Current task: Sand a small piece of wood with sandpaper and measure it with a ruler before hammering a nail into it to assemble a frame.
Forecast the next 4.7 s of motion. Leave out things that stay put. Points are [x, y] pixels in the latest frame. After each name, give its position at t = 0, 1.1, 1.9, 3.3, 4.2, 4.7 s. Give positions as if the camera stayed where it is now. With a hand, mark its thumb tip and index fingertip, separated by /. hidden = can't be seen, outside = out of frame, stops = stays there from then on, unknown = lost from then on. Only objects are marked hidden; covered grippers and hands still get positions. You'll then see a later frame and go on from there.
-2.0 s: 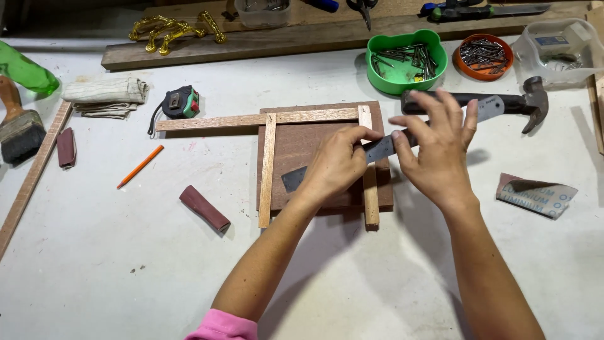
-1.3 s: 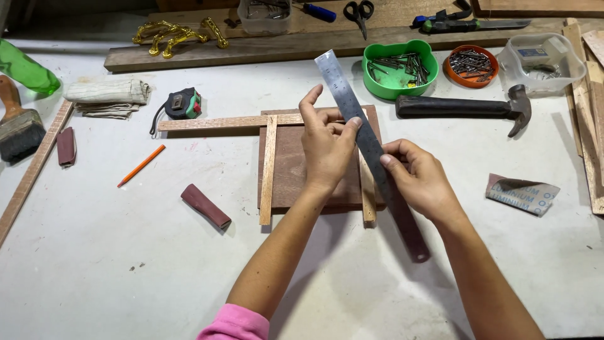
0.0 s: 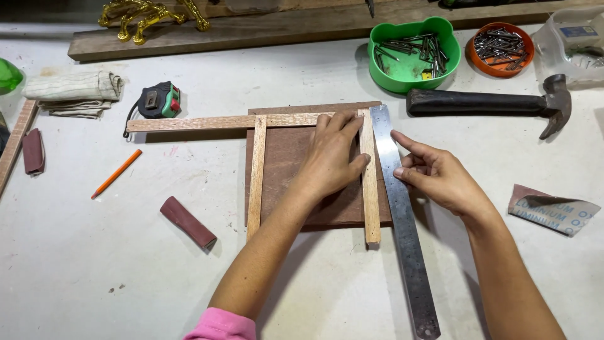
steel ruler: [401, 215] [395, 220] [392, 218] [293, 243] [266, 247] [266, 245]
left hand: [364, 161]/[357, 121] [367, 160]/[358, 119] [368, 160]/[359, 121] [307, 249]/[324, 222] [290, 257]/[297, 237] [288, 255]/[298, 235]
right hand: [396, 175]/[392, 136] [392, 180]/[391, 134] [391, 179]/[392, 131] [406, 212]/[411, 185] [383, 236]/[383, 227] [384, 235]/[385, 225]

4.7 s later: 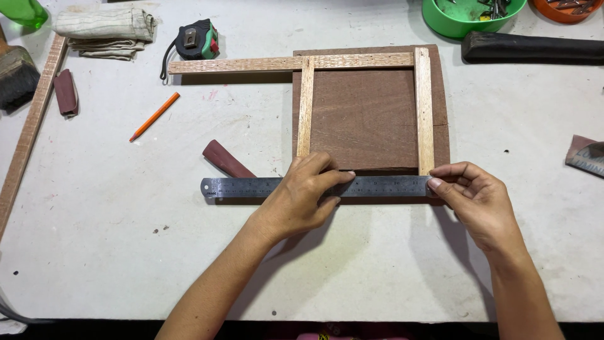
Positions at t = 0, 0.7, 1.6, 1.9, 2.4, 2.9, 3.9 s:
steel ruler: [316, 187] [318, 184] [316, 106] [303, 43] [303, 10] [306, 9] [312, 20]
left hand: [337, 199]/[349, 178] [341, 197]/[353, 180] [341, 119]/[358, 90] [329, 49]/[350, 18] [323, 12]/outside [327, 13]/outside [359, 40]/[374, 16]
right hand: [435, 183]/[435, 174] [440, 184]/[438, 175] [405, 118]/[395, 82] [393, 45]/[375, 12] [377, 5]/outside [378, 3]/outside [398, 48]/[396, 13]

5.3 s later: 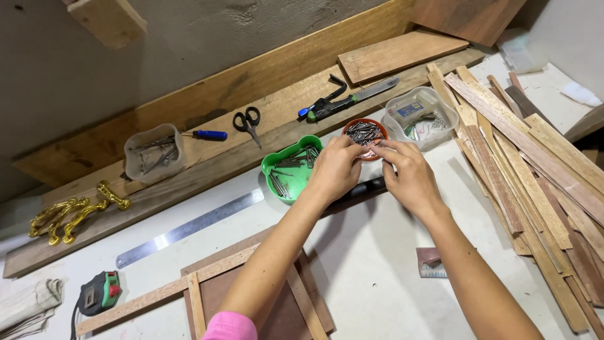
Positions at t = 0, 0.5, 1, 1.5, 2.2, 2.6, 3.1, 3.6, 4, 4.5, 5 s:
small steel nail: hidden hidden hidden hidden hidden hidden hidden [329, 176] [303, 245] [338, 281] [409, 217]
left hand: [360, 161]/[366, 151] [357, 139]/[361, 135] [357, 137]/[364, 134] [354, 133]/[358, 130] [370, 136]/[366, 127] [372, 136]/[368, 129] [371, 132]/[363, 126] [325, 176]/[318, 174] [299, 242]/[291, 239] [334, 279]/[327, 282] [392, 210]/[393, 202]
right hand: [387, 163]/[373, 146] [385, 137]/[371, 134] [393, 135]/[380, 133] [392, 136]/[380, 136] [393, 137]/[378, 130] [395, 140]/[384, 138] [379, 140]/[378, 130] [329, 182]/[331, 171] [301, 249]/[302, 236] [340, 286]/[337, 275] [411, 220]/[411, 211]

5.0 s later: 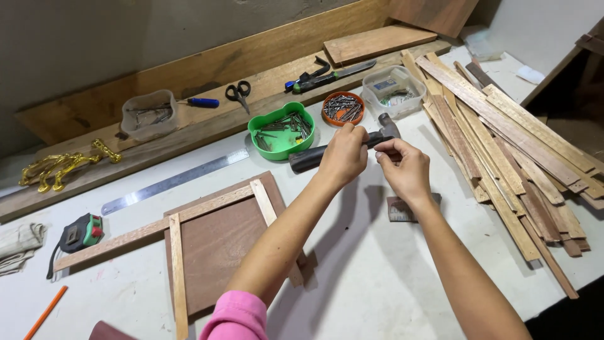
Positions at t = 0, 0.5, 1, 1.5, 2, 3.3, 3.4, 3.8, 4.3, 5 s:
black-handled claw hammer: [349, 147] [350, 151] [326, 143] [185, 198] [194, 213] [211, 215] [211, 215] [210, 215] [213, 214] [227, 207]
short light wooden strip: [276, 231] [276, 231] [276, 231] [276, 231] [276, 231] [269, 233] [267, 239] [262, 231] [260, 231] [254, 235]
small steel nail: [377, 152] [390, 141] [366, 140] [242, 190] hidden hidden hidden hidden hidden hidden
left hand: [363, 147]/[364, 140] [369, 143]/[373, 132] [354, 133]/[350, 113] [188, 189]/[178, 175] [182, 211]/[176, 194] [203, 203]/[198, 191] [202, 203]/[198, 190] [204, 203]/[197, 191] [200, 202]/[200, 188] [220, 196]/[216, 181]
right hand: [379, 154]/[378, 147] [393, 143]/[392, 139] [368, 143]/[369, 136] [249, 190]/[240, 186] [245, 209]/[249, 197] [243, 223]/[251, 204] [240, 230]/[249, 210] [240, 218]/[249, 200] stops

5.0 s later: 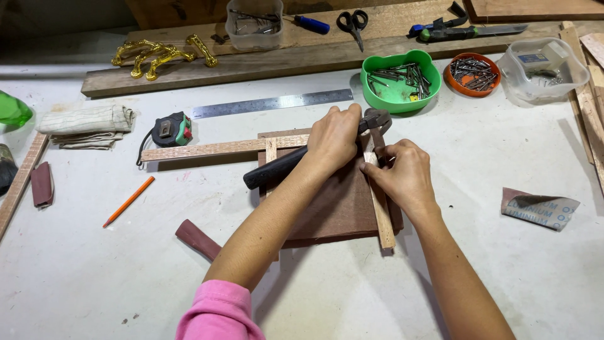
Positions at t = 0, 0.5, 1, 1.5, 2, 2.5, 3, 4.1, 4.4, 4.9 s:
black-handled claw hammer: [321, 148] [330, 145] [331, 149] [330, 150] [328, 149] [327, 148] [323, 145] [312, 160] stops
left hand: [347, 136]/[350, 119] [375, 138]/[362, 119] [363, 145]/[364, 122] [360, 143]/[362, 121] [364, 141]/[362, 122] [363, 142]/[361, 123] [359, 140]/[358, 120] [355, 139]/[351, 126] [358, 137]/[351, 121] [357, 134]/[353, 117]
right hand: [362, 166]/[381, 155] [366, 169]/[380, 154] [369, 169]/[383, 157] [389, 144]/[384, 132] [375, 135]/[380, 130] [384, 144]/[377, 133] [373, 136]/[376, 128] [371, 135]/[385, 120] [370, 133]/[382, 116] [372, 133]/[382, 115]

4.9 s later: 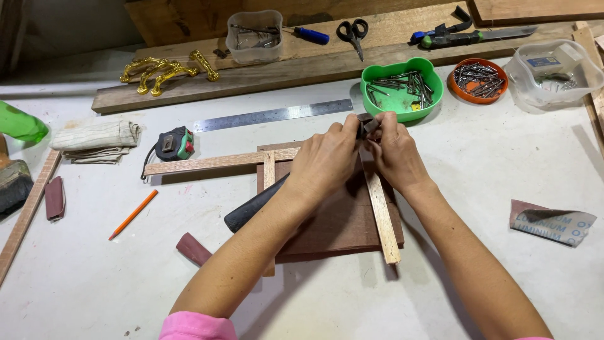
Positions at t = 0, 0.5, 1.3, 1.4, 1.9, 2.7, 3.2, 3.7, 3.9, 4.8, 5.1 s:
black-handled claw hammer: [309, 168] [309, 167] [310, 166] [312, 164] [311, 156] [310, 165] [309, 168] [307, 163] [295, 162] [305, 160] [310, 154]
left hand: [352, 143]/[347, 126] [351, 143]/[347, 125] [359, 141]/[351, 127] [362, 142]/[354, 128] [362, 134]/[358, 118] [357, 145]/[353, 128] [354, 140]/[351, 125] [354, 131]/[345, 120] [343, 126]/[334, 114] [355, 127]/[345, 116] [363, 125]/[353, 113]
right hand: [370, 140]/[378, 122] [371, 139]/[377, 119] [366, 150]/[384, 117] [367, 149]/[385, 117] [364, 154]/[386, 118] [368, 151]/[386, 121] [366, 149]/[384, 122] [370, 149]/[376, 123] [362, 151]/[367, 120] [371, 154]/[372, 135] [370, 154]/[373, 138]

